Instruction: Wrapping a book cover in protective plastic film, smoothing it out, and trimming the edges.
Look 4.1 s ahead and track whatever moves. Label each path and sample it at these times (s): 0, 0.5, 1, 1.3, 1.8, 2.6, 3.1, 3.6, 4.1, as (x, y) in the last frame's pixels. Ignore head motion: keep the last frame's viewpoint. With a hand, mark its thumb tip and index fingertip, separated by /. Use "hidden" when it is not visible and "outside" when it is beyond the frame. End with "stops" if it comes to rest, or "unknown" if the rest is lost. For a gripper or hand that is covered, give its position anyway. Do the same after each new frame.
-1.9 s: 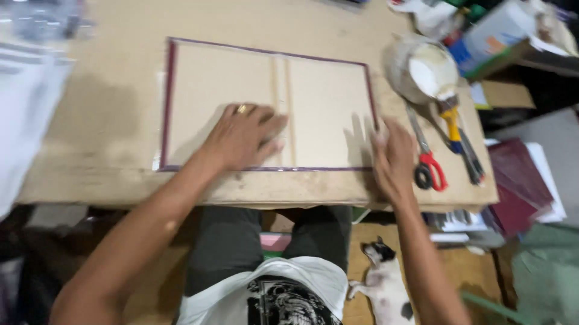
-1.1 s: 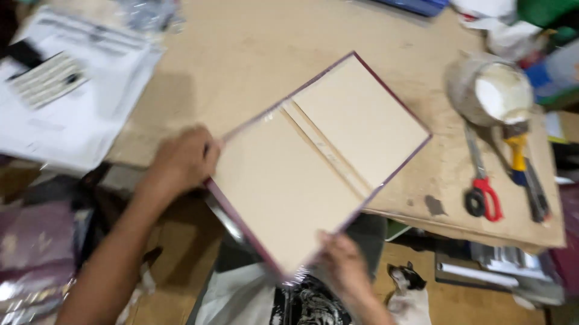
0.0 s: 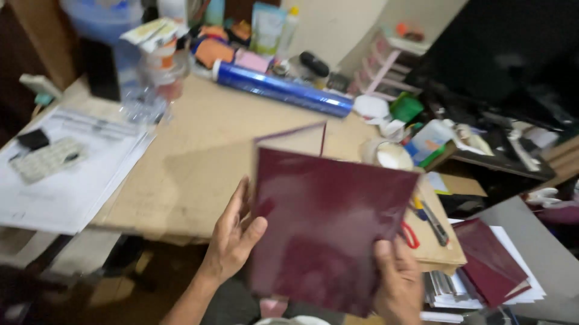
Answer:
maroon book cover wrapped in clear film: (326, 227) (295, 240) (288, 254) (285, 256) (277, 226) (312, 258) (296, 238) (287, 204) (283, 210)
left hand: (259, 220)/(250, 180) (247, 215)/(248, 231) (240, 227)/(229, 248) (235, 231)/(225, 254) (232, 199)/(242, 194) (253, 270)/(278, 265) (249, 224)/(258, 211) (235, 193)/(245, 197) (233, 201)/(234, 198)
right hand: (383, 245)/(379, 221) (348, 238)/(339, 234) (354, 205)/(345, 212) (354, 206)/(344, 212) (336, 223)/(332, 223) (359, 273)/(346, 259) (333, 265)/(325, 256) (338, 249)/(335, 251) (339, 259)/(334, 266)

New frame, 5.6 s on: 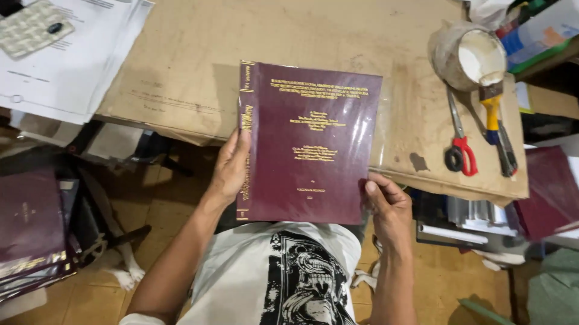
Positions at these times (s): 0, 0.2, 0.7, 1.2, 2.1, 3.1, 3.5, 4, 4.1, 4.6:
maroon book cover wrapped in clear film: (308, 144) (310, 149) (300, 140) (305, 136) (333, 78) (328, 64) (326, 71) (331, 55) (334, 73) (334, 73)
glue brush with yellow and blue handle: (491, 108) (491, 108) (491, 108) (491, 108) (491, 108) (491, 108) (491, 108) (491, 108) (495, 101) (510, 101)
left hand: (245, 132)/(253, 114) (244, 135)/(256, 122) (245, 124)/(244, 120) (238, 122)/(252, 111) (272, 127)/(254, 96) (317, 8)/outside outside (310, 60)/(306, 17) (316, 96)/(316, 60) (281, 154)/(297, 144)
right hand: (368, 184)/(367, 175) (358, 190)/(370, 170) (269, 263)/(246, 240) (366, 183)/(368, 169) (370, 176)/(364, 158) (374, 22)/(402, 22) (370, 12)/(386, 3) (493, 97)/(482, 95) (507, 104)/(491, 104) (517, 101)/(507, 99)

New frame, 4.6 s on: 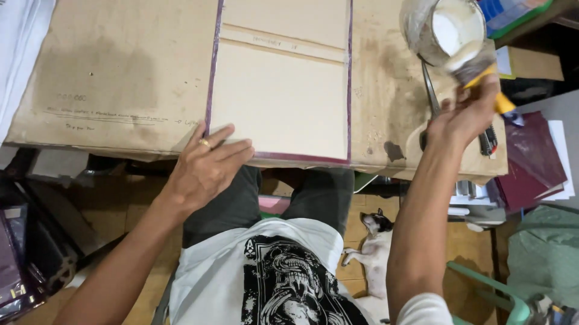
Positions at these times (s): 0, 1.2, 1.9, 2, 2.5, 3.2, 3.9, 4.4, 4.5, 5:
glue brush with yellow and blue handle: (484, 83) (374, 126) (410, 173) (394, 174) (363, 170) (289, 199) (344, 175) (267, 237) (280, 206) (274, 228)
left hand: (239, 164)/(253, 152) (217, 122)/(222, 108) (237, 152)/(248, 143) (238, 151)/(247, 142) (248, 146)/(245, 139) (244, 136)/(246, 129) (257, 126)/(252, 102) (264, 123)/(255, 98) stops
right hand: (491, 84)/(481, 80) (372, 133)/(373, 126) (381, 172)/(392, 162) (376, 180)/(380, 164) (358, 179)/(353, 174) (287, 230)/(282, 222) (328, 179)/(335, 171) (290, 230)/(255, 232) (282, 220)/(280, 222) (258, 231)/(261, 226)

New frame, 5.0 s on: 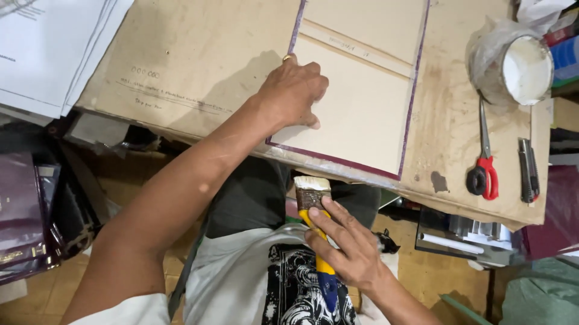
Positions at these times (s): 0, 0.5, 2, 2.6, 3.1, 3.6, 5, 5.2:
glue brush with yellow and blue handle: (320, 237) (362, 217) (271, 233) (257, 203) (336, 213) (350, 225) (345, 190) (316, 237)
left hand: (318, 129)/(311, 103) (321, 132)/(311, 95) (326, 131)/(311, 91) (325, 131)/(307, 96) (339, 139)/(310, 88) (338, 139)/(309, 78) (334, 131)/(308, 87) (335, 128)/(312, 80)
right hand: (303, 237)/(310, 233) (354, 218)/(357, 210) (293, 239)/(274, 253) (262, 205)/(249, 209) (335, 219)/(321, 214) (355, 234)/(343, 236) (338, 222)/(330, 185) (347, 287)/(295, 250)

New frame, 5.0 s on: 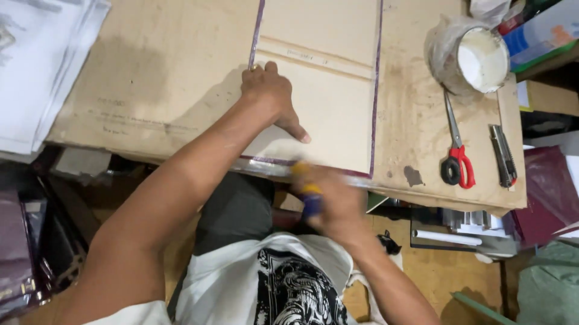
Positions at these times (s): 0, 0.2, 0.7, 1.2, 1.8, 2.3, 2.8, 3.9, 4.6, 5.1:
glue brush with yellow and blue handle: (308, 190) (277, 238) (489, 102) (487, 108) stops
left hand: (304, 135)/(276, 96) (306, 132)/(280, 89) (293, 184)/(297, 169) (311, 178)/(312, 175) (330, 181)/(332, 178) (333, 169)/(341, 165) (227, 145)/(228, 140) (251, 161)/(255, 117) (307, 161)/(303, 117) (308, 155)/(302, 112)
right hand: (306, 222)/(299, 188) (310, 284)/(267, 254) (496, 108)/(485, 106) (379, 180)/(370, 174) (378, 178)/(372, 176) (350, 175)/(367, 137) (350, 178)/(360, 142) (356, 171)/(358, 143) (342, 160)/(347, 133) (315, 151)/(301, 130)

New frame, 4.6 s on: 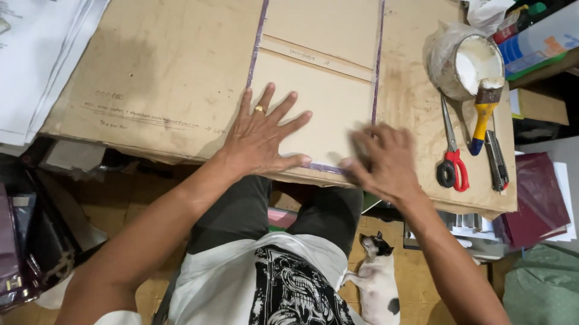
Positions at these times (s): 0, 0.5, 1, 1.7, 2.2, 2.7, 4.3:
left hand: (310, 161)/(306, 117) (311, 155)/(305, 113) (259, 156)/(260, 104) (262, 150)/(260, 101) (307, 162)/(302, 108) (317, 160)/(305, 106) (293, 132)/(293, 101)
right hand: (343, 162)/(349, 135) (317, 152)/(303, 130) (302, 169)/(304, 124) (279, 139)/(285, 112) (310, 150)/(308, 122) (320, 167)/(326, 126) unknown

